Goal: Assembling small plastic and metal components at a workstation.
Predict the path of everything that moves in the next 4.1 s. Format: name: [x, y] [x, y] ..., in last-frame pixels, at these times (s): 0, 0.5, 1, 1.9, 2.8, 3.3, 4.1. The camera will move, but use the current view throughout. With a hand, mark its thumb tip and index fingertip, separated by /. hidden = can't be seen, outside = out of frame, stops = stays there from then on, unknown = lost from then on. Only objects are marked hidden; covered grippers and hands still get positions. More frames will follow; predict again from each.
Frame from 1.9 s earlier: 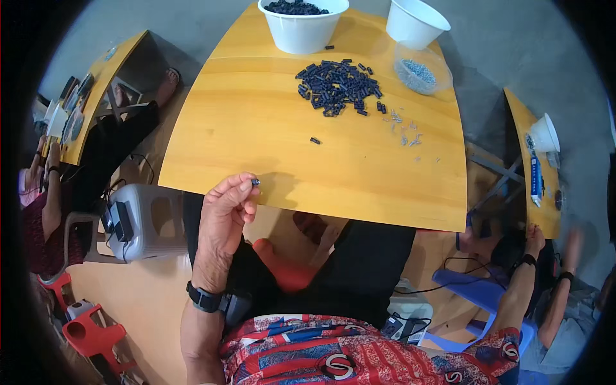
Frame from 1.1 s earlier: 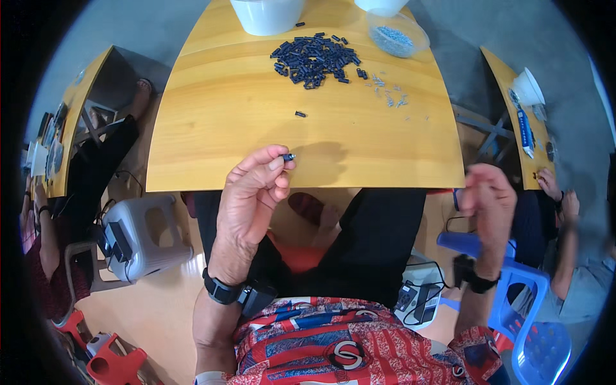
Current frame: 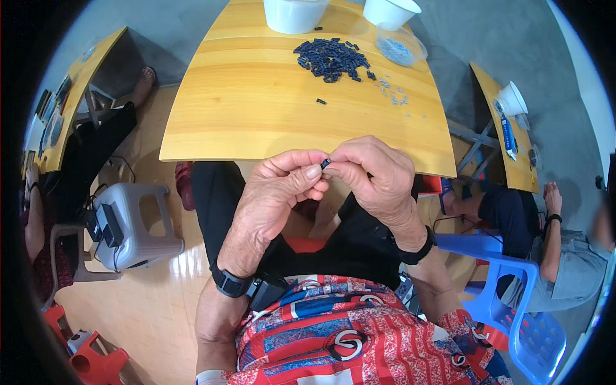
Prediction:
small black plastic clip half with spring: [325, 164] [323, 169] [325, 162] [303, 150] [315, 157] [318, 161] [316, 162]
small black plastic clip half: [321, 101] [321, 101] [321, 101] hidden [326, 141] [320, 151] [317, 153]
left hand: [312, 169]/[320, 158] [316, 175]/[320, 168] [317, 170]/[320, 161] [296, 157]/[300, 150] [308, 165]/[314, 157] [313, 170]/[317, 159] [312, 170]/[317, 162]
right hand: [330, 168]/[338, 159] [332, 185]/[334, 169] [336, 179]/[336, 161] [324, 100]/[329, 94] [329, 135]/[316, 134] [322, 149]/[315, 145] [317, 151]/[312, 148]

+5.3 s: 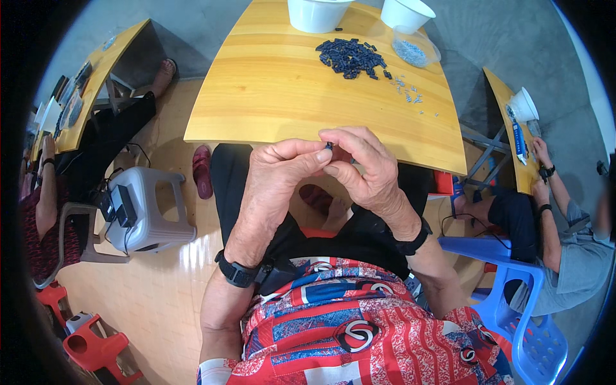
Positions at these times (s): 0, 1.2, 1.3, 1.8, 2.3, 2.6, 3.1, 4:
small black plastic clip half with spring: [329, 146] [326, 157] [326, 156] [323, 159] [323, 162] [324, 155] hidden hidden
small black plastic clip half: [330, 144] [328, 156] [328, 155] [324, 158] [324, 161] [326, 154] hidden hidden
left hand: [322, 156]/[326, 148] [321, 162]/[326, 159] [321, 163]/[325, 160] [318, 165]/[324, 163] [320, 168]/[327, 170] [319, 161]/[329, 161] [333, 161]/[341, 162] [335, 154]/[341, 156]
right hand: [324, 168]/[327, 135] [329, 170]/[337, 153] [331, 170]/[339, 155] [325, 174]/[338, 163] [321, 177]/[342, 170] [330, 175]/[352, 175] [335, 174]/[352, 173] [337, 163]/[355, 161]

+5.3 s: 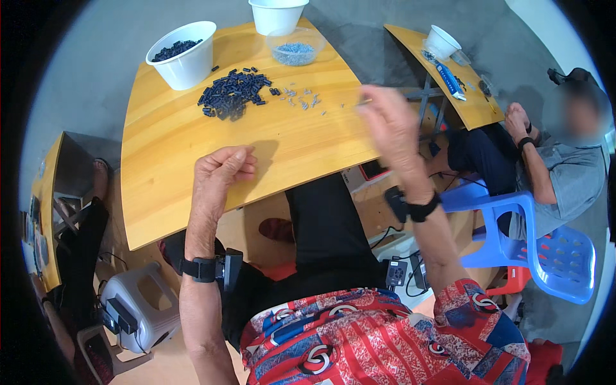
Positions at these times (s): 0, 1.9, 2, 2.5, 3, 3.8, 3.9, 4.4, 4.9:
small black plastic clip half: hidden [251, 131] [250, 137] [248, 145] [244, 152] stops
tiny metal spring: [343, 105] [343, 105] [343, 105] [343, 105] [343, 105] [343, 105] [343, 105] [317, 114] [286, 127]
right hand: [364, 109]/[363, 101] [260, 132]/[263, 128] [259, 140]/[259, 134] [259, 149]/[258, 142] [251, 153]/[250, 148] [306, 117]/[307, 116] [345, 101]/[345, 98] [344, 105]/[345, 102] [319, 130]/[314, 129]

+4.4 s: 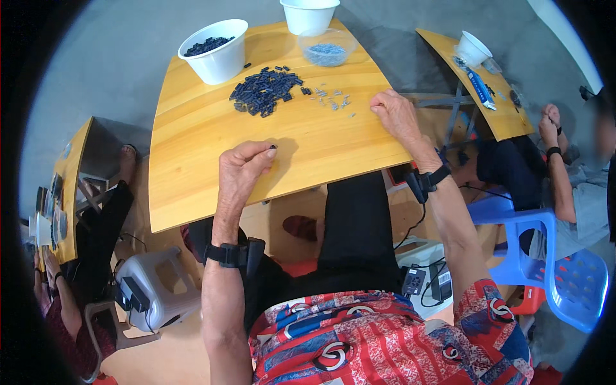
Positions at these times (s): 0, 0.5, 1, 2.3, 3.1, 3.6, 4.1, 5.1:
tiny metal spring: [345, 116] [315, 127] [282, 139] [277, 146] [279, 145] [278, 145] [277, 145] hidden
right hand: [373, 109]/[375, 106] [347, 131]/[342, 130] [287, 140]/[283, 140] [280, 149]/[280, 150] [284, 147]/[282, 145] [283, 152]/[278, 147] [285, 147]/[279, 142] [282, 149]/[276, 147]

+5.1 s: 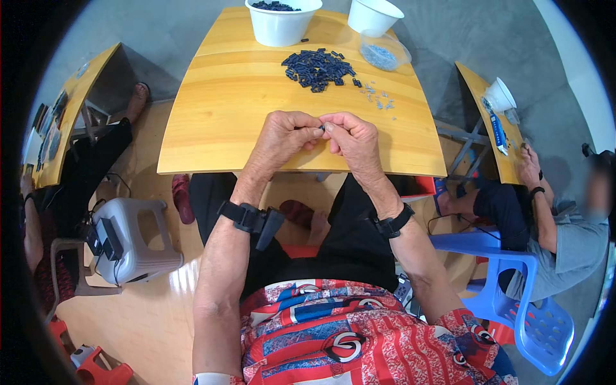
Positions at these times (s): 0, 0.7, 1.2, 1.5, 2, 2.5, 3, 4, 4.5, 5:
small black plastic clip half: [321, 127] [322, 126] [320, 129] [319, 126] [318, 125] [313, 117] [314, 118] [320, 120] stops
small black plastic clip half: hidden hidden hidden hidden hidden hidden [314, 89] [330, 116] [324, 120] [319, 122]
left hand: [318, 132]/[322, 131] [319, 133]/[322, 131] [316, 134]/[319, 133] [316, 131]/[319, 129] [315, 133]/[317, 133] [310, 124]/[312, 123] [312, 124]/[314, 122] [316, 125]/[317, 124] stops
right hand: [326, 127]/[320, 123] [326, 128]/[319, 124] [324, 132]/[316, 127] [325, 127]/[315, 123] [320, 125]/[313, 122] [331, 115]/[322, 112] [314, 93]/[315, 87] [333, 118]/[328, 117] [328, 118]/[323, 120] [327, 121]/[323, 119]

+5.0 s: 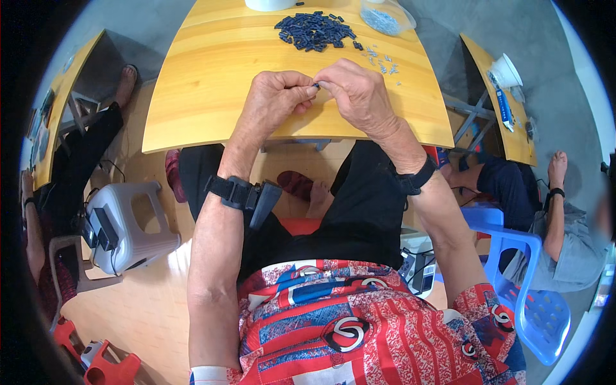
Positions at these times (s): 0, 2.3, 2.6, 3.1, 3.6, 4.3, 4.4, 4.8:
right hand: [326, 83]/[322, 81] [320, 72]/[322, 75] [319, 74]/[322, 76] [315, 80]/[320, 86] [319, 84]/[325, 80] [316, 98]/[329, 88] stops

